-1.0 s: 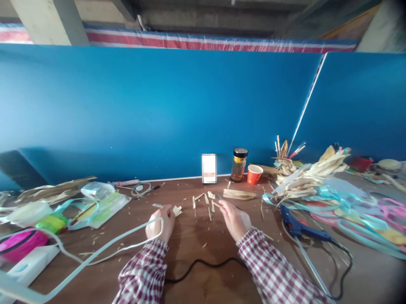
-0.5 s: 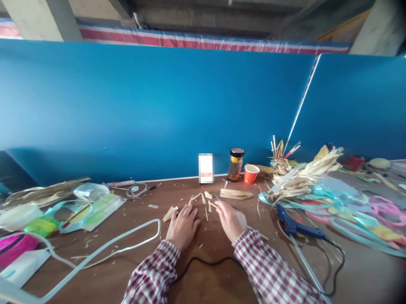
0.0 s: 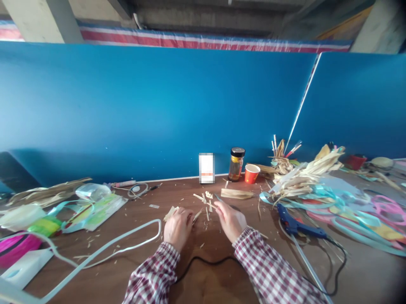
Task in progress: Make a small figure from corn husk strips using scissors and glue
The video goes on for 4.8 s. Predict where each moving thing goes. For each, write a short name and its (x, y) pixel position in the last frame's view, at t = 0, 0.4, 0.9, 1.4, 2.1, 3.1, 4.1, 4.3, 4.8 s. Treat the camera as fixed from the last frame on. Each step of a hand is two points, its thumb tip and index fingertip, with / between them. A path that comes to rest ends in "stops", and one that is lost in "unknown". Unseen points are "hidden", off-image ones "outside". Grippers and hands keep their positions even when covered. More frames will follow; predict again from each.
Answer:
long thin wooden stick: (231, 216) (231, 216) (228, 217) (225, 223) (241, 214) (228, 221) stops
small corn husk strip: (197, 215) (197, 217) (197, 210) (203, 221) (208, 222) (205, 216) (199, 216) (199, 215) (198, 213)
left hand: (193, 214)/(194, 215) (193, 216)/(195, 219) (198, 215)/(199, 214) (210, 224)/(211, 228) (211, 224)/(210, 229) (211, 221)/(209, 230) (205, 220)/(205, 221) (204, 218)/(203, 221) (203, 217)/(203, 217)
right hand: (220, 208)/(215, 204) (219, 209)/(215, 205) (215, 212)/(210, 211) (209, 220)/(206, 211) (220, 205)/(218, 206) (212, 212)/(210, 214) (208, 218)/(204, 219) (209, 217)/(205, 218) (210, 216)/(208, 214)

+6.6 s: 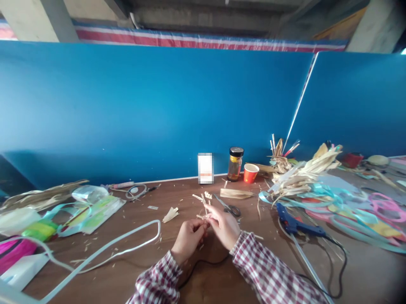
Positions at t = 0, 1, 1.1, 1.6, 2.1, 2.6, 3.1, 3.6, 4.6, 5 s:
dark-handled scissors: (227, 207) (227, 207) (227, 207) (227, 207) (227, 207) (227, 207) (227, 207) (224, 205) (219, 202) (216, 208)
small corn husk strip: (204, 218) (207, 218) (207, 219) (202, 215) (200, 222) (207, 214) (204, 216) (197, 212) (191, 209) (190, 209)
left hand: (210, 223)/(209, 232) (212, 224)/(210, 228) (213, 225)/(210, 230) (198, 214)/(198, 219) (196, 211)/(196, 219) (198, 214)/(197, 215) (204, 219)/(202, 208) (200, 216)/(195, 206) (194, 213)/(190, 204) (192, 212)/(188, 204)
right hand: (209, 217)/(204, 203) (207, 214)/(207, 222) (208, 214)/(208, 219) (210, 214)/(210, 220) (207, 228)/(209, 232) (211, 220)/(214, 224) (208, 221)/(209, 227) (227, 210)/(229, 210) (226, 211)/(221, 201) (213, 215)/(212, 206)

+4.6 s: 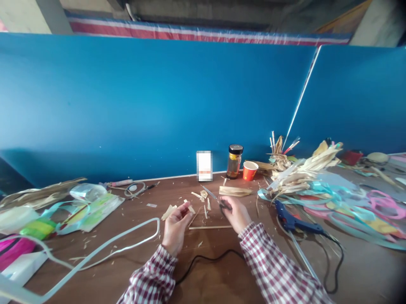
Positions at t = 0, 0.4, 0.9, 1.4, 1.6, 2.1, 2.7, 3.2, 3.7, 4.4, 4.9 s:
dark-handled scissors: (218, 200) (215, 207) (202, 229) (202, 225) stops
right hand: (225, 209)/(220, 199) (212, 213)/(211, 204) (194, 239)/(196, 230) (198, 232)/(194, 230) stops

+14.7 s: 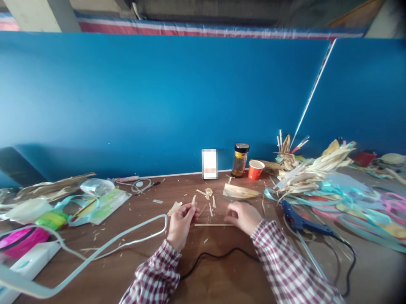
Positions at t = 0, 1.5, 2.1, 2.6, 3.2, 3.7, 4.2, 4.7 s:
long thin wooden stick: (225, 225) (224, 219) (228, 221) (230, 211) (236, 208) (229, 217) (226, 221) (231, 216)
small corn husk strip: (193, 202) (210, 211) (210, 212) (205, 208) (216, 217) (207, 214) (206, 213) (213, 214)
left hand: (198, 206)/(197, 205) (211, 215)/(211, 222) (213, 218)/(213, 225) (209, 213)/(210, 216) (216, 220)/(216, 226) (211, 218)/(212, 221) (210, 214)/(208, 219) (217, 224)/(214, 227)
right hand: (227, 218)/(229, 215) (214, 216)/(211, 205) (213, 215)/(207, 216) (224, 203)/(221, 190) (228, 199)/(224, 192) (215, 213)/(212, 212) (213, 216)/(211, 209) (218, 209)/(218, 214)

